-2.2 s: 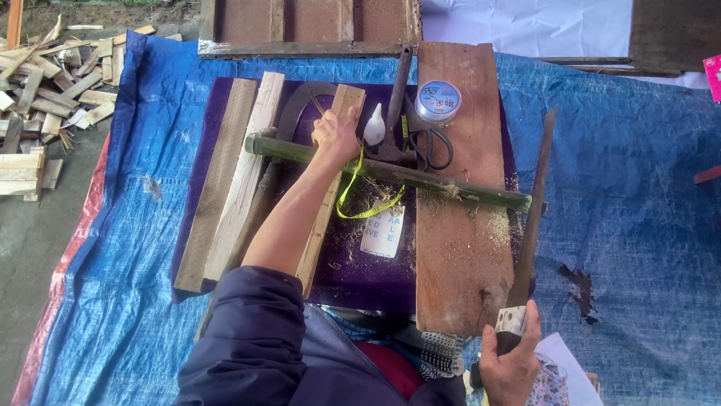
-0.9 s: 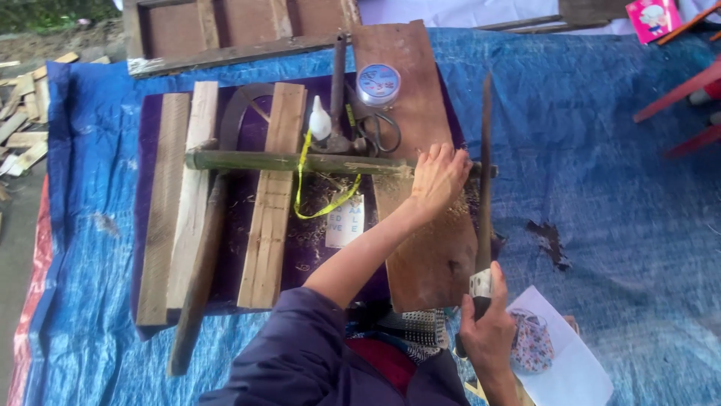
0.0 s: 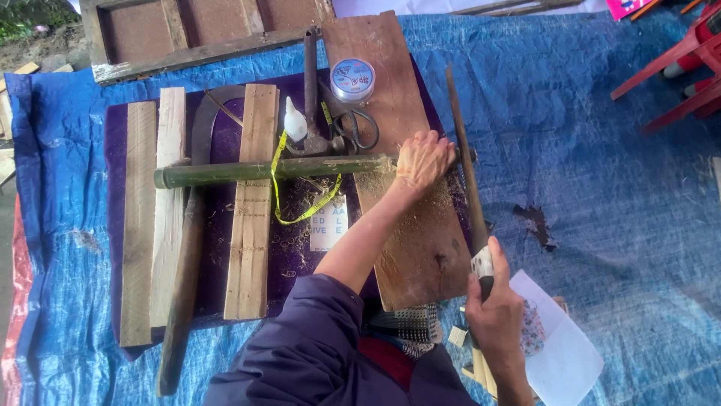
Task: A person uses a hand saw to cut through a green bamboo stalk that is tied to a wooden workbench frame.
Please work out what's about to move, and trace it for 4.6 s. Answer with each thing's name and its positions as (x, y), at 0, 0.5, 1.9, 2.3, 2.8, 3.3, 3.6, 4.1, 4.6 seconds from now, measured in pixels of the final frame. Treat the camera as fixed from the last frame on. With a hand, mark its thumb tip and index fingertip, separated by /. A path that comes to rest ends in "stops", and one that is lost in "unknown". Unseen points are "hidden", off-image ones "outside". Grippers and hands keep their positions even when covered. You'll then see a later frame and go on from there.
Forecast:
hand saw with black and white handle: (474, 203) (472, 203) (477, 210) (473, 203) (471, 190) (469, 186) (469, 185) (472, 193) (471, 193)
right hand: (470, 277)/(496, 239) (466, 283)/(492, 253) (473, 287)/(503, 251) (468, 277)/(496, 240) (463, 256)/(485, 218) (466, 254)/(486, 216) (461, 254)/(483, 216) (467, 266)/(490, 228) (465, 265)/(489, 228)

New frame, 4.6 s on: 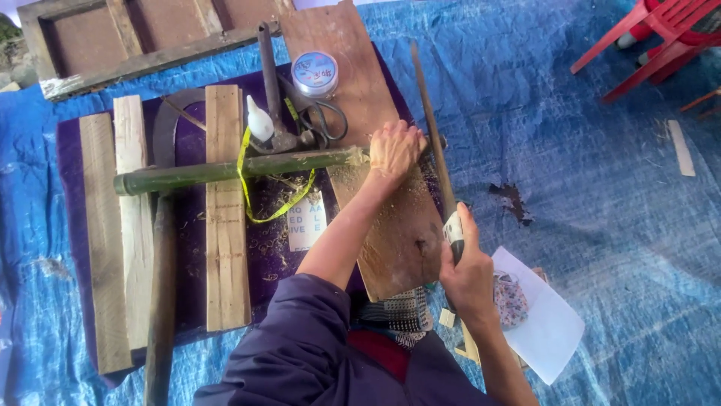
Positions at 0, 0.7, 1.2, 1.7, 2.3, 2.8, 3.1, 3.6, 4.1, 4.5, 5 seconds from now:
hand saw with black and white handle: (443, 173) (442, 179) (442, 166) (440, 163) (445, 191) (450, 199) (444, 187) (447, 192) (441, 166) (443, 173) (445, 152)
right hand: (445, 244)/(464, 205) (443, 249)/(462, 209) (436, 237)/(453, 198) (438, 232)/(455, 190) (445, 269)/(466, 232) (457, 275)/(476, 238) (447, 264)/(465, 226) (450, 271)/(470, 231) (440, 236)/(458, 193) (440, 243)/(460, 200) (450, 222)/(466, 180)

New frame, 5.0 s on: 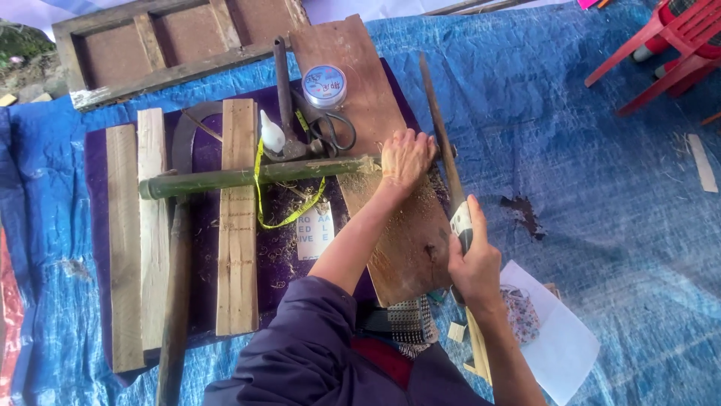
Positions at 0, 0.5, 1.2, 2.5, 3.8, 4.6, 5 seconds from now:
hand saw with black and white handle: (451, 167) (452, 174) (442, 190) (458, 178) (462, 179) (451, 186) (450, 182)
green bamboo stalk: (297, 170) (302, 171) (302, 171) (310, 185) (306, 182) (299, 183) (295, 180)
left hand: (431, 141)/(420, 146) (436, 256)/(429, 246) (383, 308)/(404, 290) (312, 199)/(305, 177) (440, 149)/(425, 149) (425, 153)/(415, 158) (428, 147)/(417, 156)
right hand: (455, 236)/(471, 195) (453, 241)/(472, 201) (440, 262)/(459, 223) (461, 248)/(481, 209) (468, 244)/(486, 206) (451, 254)/(467, 220) (454, 252)/(471, 216)

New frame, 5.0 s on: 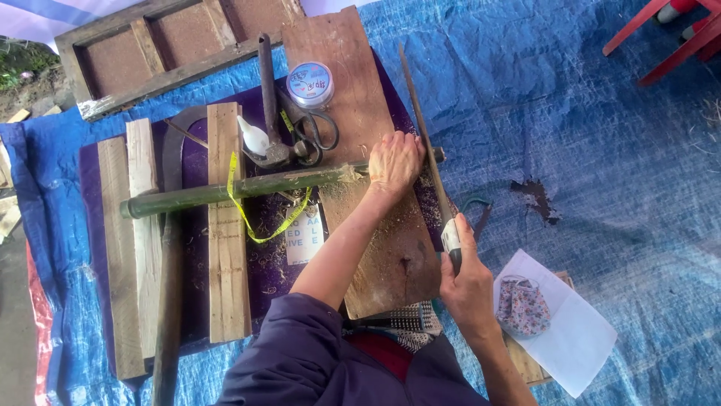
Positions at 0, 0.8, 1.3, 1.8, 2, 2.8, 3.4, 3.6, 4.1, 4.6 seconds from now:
hand saw with black and white handle: (437, 180) (433, 175) (438, 169) (435, 179) (433, 177) (453, 215) (451, 212) (449, 207) (452, 210) (446, 195)
right hand: (443, 254)/(460, 216) (439, 247)/(457, 206) (460, 235)/(467, 187) (441, 251)/(460, 214) (440, 248)/(458, 209) (462, 295)/(485, 259) (459, 293)/(483, 257) (457, 285)/(480, 250) (461, 287)/(483, 252) (454, 272)/(479, 239)

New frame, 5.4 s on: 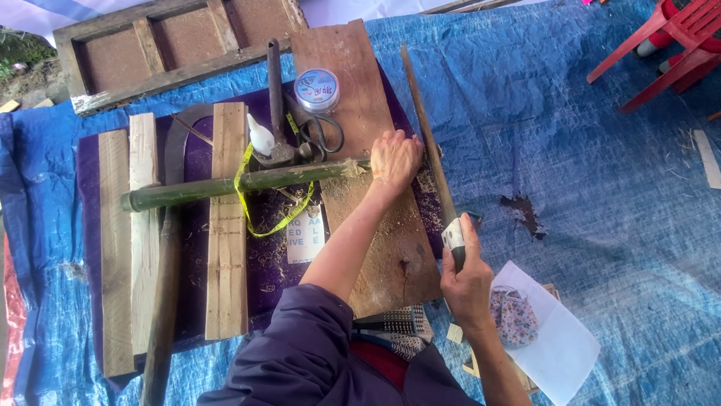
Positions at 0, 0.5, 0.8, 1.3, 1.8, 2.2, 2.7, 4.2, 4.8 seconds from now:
hand saw with black and white handle: (440, 180) (441, 184) (442, 183) (443, 194) (445, 196) (441, 209) (438, 192) (456, 206) (458, 204)
left hand: (418, 140)/(406, 152) (417, 140)/(407, 153) (415, 137)/(407, 146) (415, 137)/(407, 150) (416, 138)/(407, 152) (417, 162)/(407, 167) (415, 167)/(402, 159) (415, 173)/(410, 144) (410, 163)/(408, 148)
right hand: (445, 247)/(464, 213) (445, 253)/(464, 216) (446, 256)/(465, 218) (448, 269)/(470, 232) (447, 272)/(470, 232) (441, 287)/(466, 255) (441, 269)/(463, 235) (462, 284)/(492, 251) (464, 285)/(492, 252)

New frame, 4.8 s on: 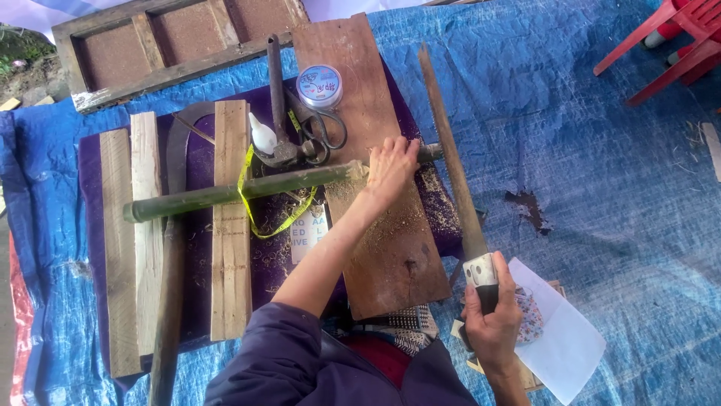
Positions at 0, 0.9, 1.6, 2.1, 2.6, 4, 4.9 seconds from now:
hand saw with black and white handle: (464, 205) (455, 211) (459, 223) (444, 194) (442, 183) (452, 234) (438, 180)
left hand: (414, 162)/(412, 147) (423, 137)/(412, 149) (420, 134)/(414, 144) (419, 133)/(413, 145) (413, 123)/(410, 138) stops
right hand: (469, 287)/(498, 254) (461, 288)/(485, 257) (465, 303)/(489, 269) (447, 270)/(466, 233) (446, 260)/(461, 225) (457, 323)/(479, 287) (445, 253)/(462, 213)

